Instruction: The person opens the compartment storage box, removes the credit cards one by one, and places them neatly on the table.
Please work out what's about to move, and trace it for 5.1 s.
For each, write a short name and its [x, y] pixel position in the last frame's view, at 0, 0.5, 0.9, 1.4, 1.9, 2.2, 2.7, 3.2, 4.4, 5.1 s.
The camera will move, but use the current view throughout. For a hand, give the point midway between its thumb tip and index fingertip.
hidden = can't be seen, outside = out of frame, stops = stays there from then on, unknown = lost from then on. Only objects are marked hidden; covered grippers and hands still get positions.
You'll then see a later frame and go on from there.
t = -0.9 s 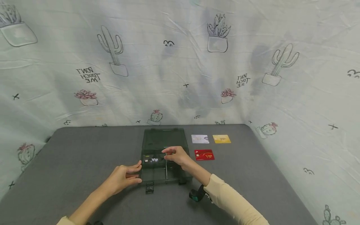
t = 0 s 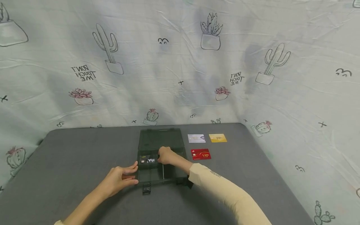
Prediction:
black VIP card: [149, 160] [148, 159] [148, 157] [148, 155] [157, 155] [160, 159] [162, 155] [166, 155] [183, 161] [196, 166]
right hand: [157, 162] [156, 160] [155, 156] [152, 152] [160, 151] [162, 155] [163, 157] [169, 155] [186, 162] [199, 166]

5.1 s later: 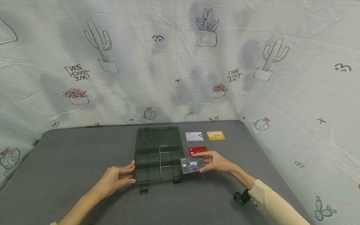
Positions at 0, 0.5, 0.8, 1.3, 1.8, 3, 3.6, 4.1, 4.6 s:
black VIP card: [192, 165] [201, 165] [208, 164] [218, 161] [225, 157] [223, 153] stops
right hand: [194, 165] [203, 165] [210, 165] [221, 161] [227, 157] [225, 154] stops

